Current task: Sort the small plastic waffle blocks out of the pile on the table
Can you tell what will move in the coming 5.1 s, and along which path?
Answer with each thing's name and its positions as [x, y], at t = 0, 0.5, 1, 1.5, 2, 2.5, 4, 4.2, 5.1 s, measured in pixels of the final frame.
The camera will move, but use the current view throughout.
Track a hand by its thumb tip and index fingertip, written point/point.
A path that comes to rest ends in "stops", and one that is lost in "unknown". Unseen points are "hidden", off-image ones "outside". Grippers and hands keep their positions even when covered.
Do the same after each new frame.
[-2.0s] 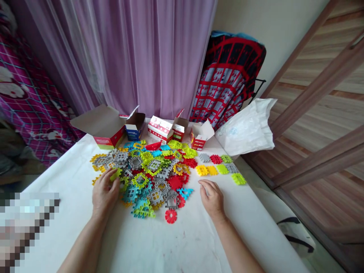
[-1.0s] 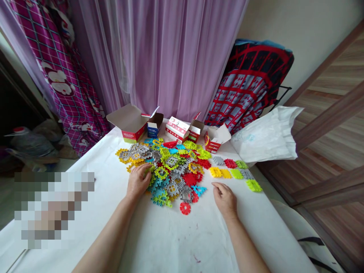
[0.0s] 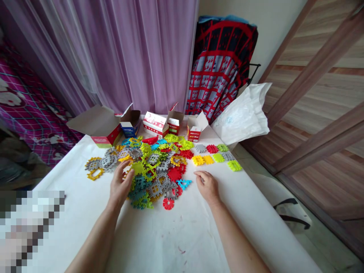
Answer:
solid yellow waffle block: hidden hidden hidden [153, 179] [153, 179] [153, 179] [178, 175] [210, 171] [223, 166]
solid yellow waffle block: hidden hidden hidden [155, 193] [155, 193] [153, 190] [159, 179] stops
left hand: [132, 169]/[130, 162] [146, 183]/[152, 177] [157, 202]/[160, 190] [133, 185]/[135, 180] [149, 196]/[150, 182] [148, 193]/[150, 193] [137, 185]/[141, 182] [138, 186]/[141, 183] [129, 182]/[132, 178]
right hand: [198, 176]/[192, 174] [199, 177]/[193, 174] [177, 184]/[174, 178] [177, 181]/[175, 184] [165, 171]/[162, 169] [179, 177]/[174, 176] [182, 182]/[185, 172] [209, 177]/[214, 172] [222, 171]/[229, 168]

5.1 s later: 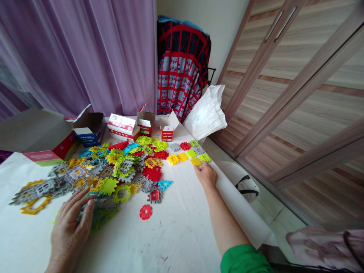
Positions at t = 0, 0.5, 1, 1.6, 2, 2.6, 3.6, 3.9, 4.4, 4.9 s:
solid yellow waffle block: [133, 189] [133, 189] [133, 189] [135, 190] [144, 185] [156, 179] [178, 163] [198, 160] stops
left hand: [93, 204]/[97, 197] [72, 201]/[75, 199] [76, 200]/[79, 199] [78, 201]/[84, 197] [79, 201]/[85, 196] [79, 201]/[85, 197] [79, 200]/[84, 196] [81, 200]/[82, 197] stops
right hand: [196, 166]/[201, 162] [197, 166]/[201, 163] [189, 170]/[186, 167] [134, 197]/[136, 196] [133, 193]/[134, 195] [163, 170]/[162, 174] [179, 170]/[183, 162] [200, 165]/[207, 159] [199, 166]/[204, 159] [198, 166]/[201, 161]

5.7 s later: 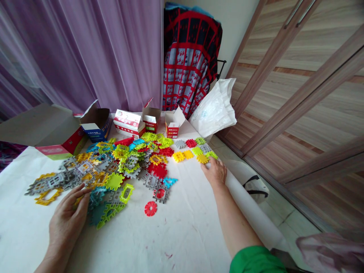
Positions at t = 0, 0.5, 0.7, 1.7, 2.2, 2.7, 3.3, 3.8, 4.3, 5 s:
right hand: [204, 163]/[208, 158] [205, 165]/[207, 160] [205, 167]/[208, 161] [211, 161]/[218, 153] [212, 161]/[218, 154] [214, 162]/[220, 155] [197, 162]/[196, 157] [199, 161]/[197, 157] [184, 169]/[180, 166] [179, 176]/[174, 175]

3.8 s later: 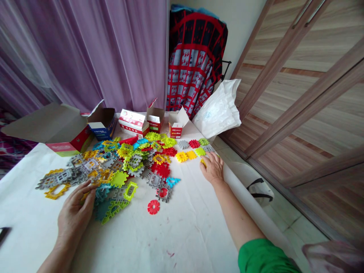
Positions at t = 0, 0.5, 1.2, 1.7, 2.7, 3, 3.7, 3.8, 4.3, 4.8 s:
yellow open-frame waffle block: [162, 159] [162, 159] [162, 159] [162, 159] [162, 159] [162, 159] [168, 161] [176, 165] [184, 169] [186, 169]
right hand: [202, 162]/[201, 157] [187, 169]/[183, 166] [182, 176]/[177, 175] [183, 177]/[177, 175] [184, 177]/[177, 176] [172, 168]/[169, 165] [170, 166]/[167, 166] [179, 169]/[175, 168] [193, 175]/[187, 169] [191, 175]/[185, 173]

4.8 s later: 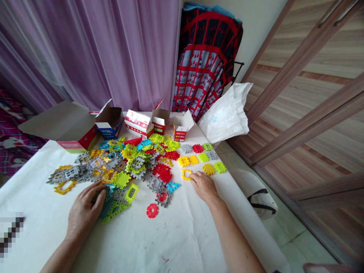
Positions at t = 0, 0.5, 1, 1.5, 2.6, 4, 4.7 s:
yellow open-frame waffle block: [187, 174] [186, 177] [187, 176] [188, 177] [188, 179] [184, 160] [184, 160]
right hand: [192, 181]/[186, 178] [187, 179]/[183, 178] [192, 181]/[183, 173] [185, 180]/[187, 175] [186, 186]/[183, 175] [186, 166]/[184, 159] [185, 165]/[184, 160]

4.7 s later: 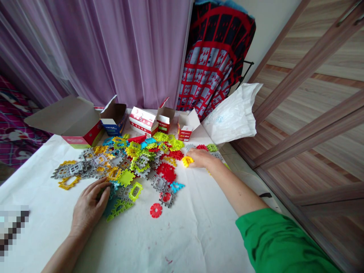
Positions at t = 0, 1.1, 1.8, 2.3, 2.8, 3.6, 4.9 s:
left hand: [109, 189]/[111, 186] [109, 188]/[111, 186] [109, 189]/[111, 185] [109, 189]/[111, 185] [109, 188]/[112, 185] [112, 188]/[111, 178] [136, 193]/[130, 178]
right hand: [189, 165]/[188, 159] [190, 168]/[186, 161] [191, 166]/[185, 155] [200, 174]/[194, 172] [190, 178]/[186, 176] stops

